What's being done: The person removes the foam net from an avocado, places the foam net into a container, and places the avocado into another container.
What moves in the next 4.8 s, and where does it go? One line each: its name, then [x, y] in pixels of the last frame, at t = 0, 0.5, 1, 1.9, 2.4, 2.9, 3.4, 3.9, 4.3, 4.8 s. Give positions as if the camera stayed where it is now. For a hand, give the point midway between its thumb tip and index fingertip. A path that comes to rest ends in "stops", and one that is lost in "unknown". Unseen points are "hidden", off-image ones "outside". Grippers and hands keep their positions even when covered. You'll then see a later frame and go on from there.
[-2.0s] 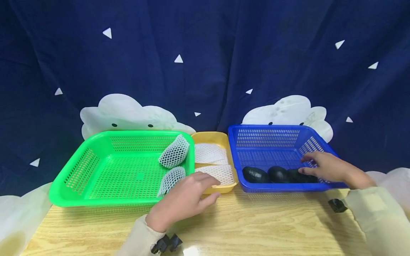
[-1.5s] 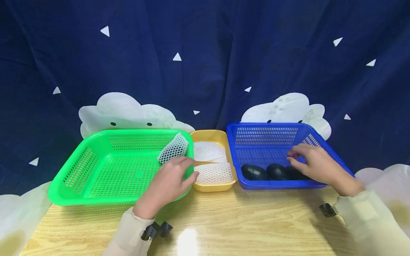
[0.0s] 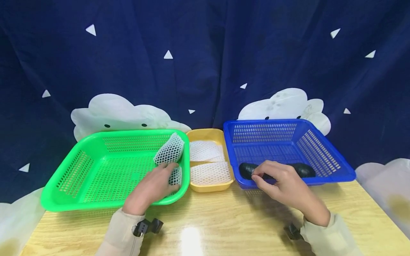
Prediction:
dark avocado: [172, 178] [172, 179] [171, 175] [170, 165] [190, 182] [210, 200] [222, 216] stops
white foam net: [174, 176] [175, 178] [174, 174] [174, 164] [194, 183] [214, 201] [226, 217] [226, 222] [224, 222] [222, 220]
left hand: [182, 174] [182, 176] [179, 173] [180, 161] [201, 176] [223, 198] [233, 217] [232, 222] [228, 220] [228, 217]
right hand: [254, 178] [253, 180] [254, 181] [249, 188] [246, 192] [241, 200] [242, 206] [241, 216] [238, 220] [235, 216]

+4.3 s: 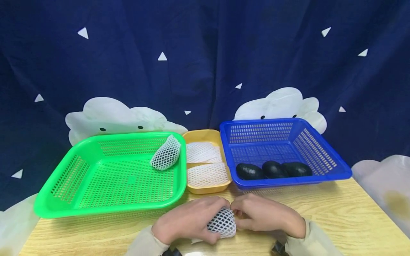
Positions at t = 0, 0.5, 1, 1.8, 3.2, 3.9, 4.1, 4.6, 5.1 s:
dark avocado: [218, 223] [219, 221] [219, 221] [220, 219] [226, 217] [226, 220] [225, 221] [225, 221] [228, 218]
left hand: [226, 221] [226, 219] [225, 218] [221, 224] [216, 218] [218, 218] [218, 220] [217, 221] [213, 218]
right hand: [236, 221] [233, 217] [227, 219] [222, 218] [225, 220] [222, 222] [220, 223] [225, 223] [225, 219]

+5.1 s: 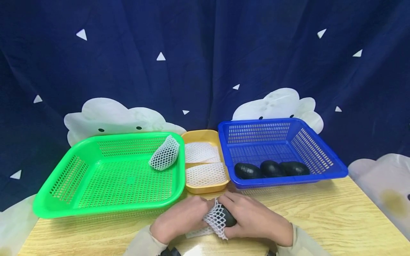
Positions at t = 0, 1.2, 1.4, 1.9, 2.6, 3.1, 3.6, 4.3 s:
dark avocado: [226, 217] [235, 211] [237, 209] [244, 203] [249, 199] [251, 198] stops
white foam net: [214, 220] [213, 214] [213, 210] [216, 198] [219, 176] [212, 155] [208, 152] [208, 155]
left hand: [211, 217] [217, 214] [215, 205] [214, 196] [213, 173] [207, 158] [201, 153] [203, 151]
right hand: [223, 218] [226, 213] [228, 210] [235, 204] [240, 202] [241, 201] stops

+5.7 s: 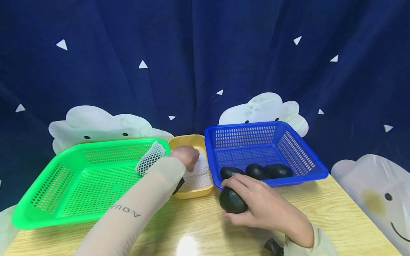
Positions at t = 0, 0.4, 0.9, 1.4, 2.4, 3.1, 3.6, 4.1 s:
dark avocado: [234, 200] [235, 199] [236, 196] [236, 195] [238, 188] [240, 178] [239, 172] [237, 164]
left hand: [191, 167] [196, 163] [190, 153] [179, 151] [169, 162] [170, 175] [176, 181] [179, 182]
right hand: [223, 202] [225, 200] [226, 198] [226, 195] [228, 190] [232, 181] [232, 175] [229, 167]

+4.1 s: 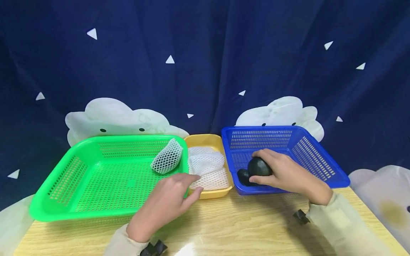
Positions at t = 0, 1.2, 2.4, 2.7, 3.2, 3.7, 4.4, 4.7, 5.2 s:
dark avocado: [260, 168] [251, 153] [244, 153] [243, 157] [244, 160] [247, 164] stops
left hand: [203, 183] [204, 186] [203, 187] [203, 187] [203, 187] [200, 183] [194, 179] [193, 179] [191, 178]
right hand: [252, 170] [244, 156] [238, 152] [238, 156] [239, 162] [241, 157] [244, 152] [244, 153] [245, 162]

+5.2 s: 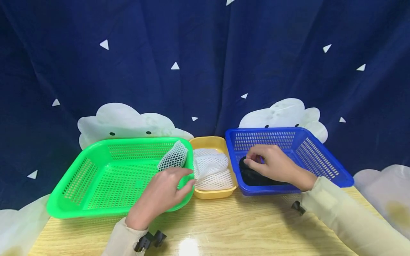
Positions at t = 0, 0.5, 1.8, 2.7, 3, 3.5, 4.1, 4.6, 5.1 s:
left hand: [196, 177] [194, 176] [184, 165] [184, 151] [183, 145] [175, 146] [181, 152] stops
right hand: [248, 162] [255, 171] [263, 178] [263, 178] [264, 179] [265, 181] [262, 184] stops

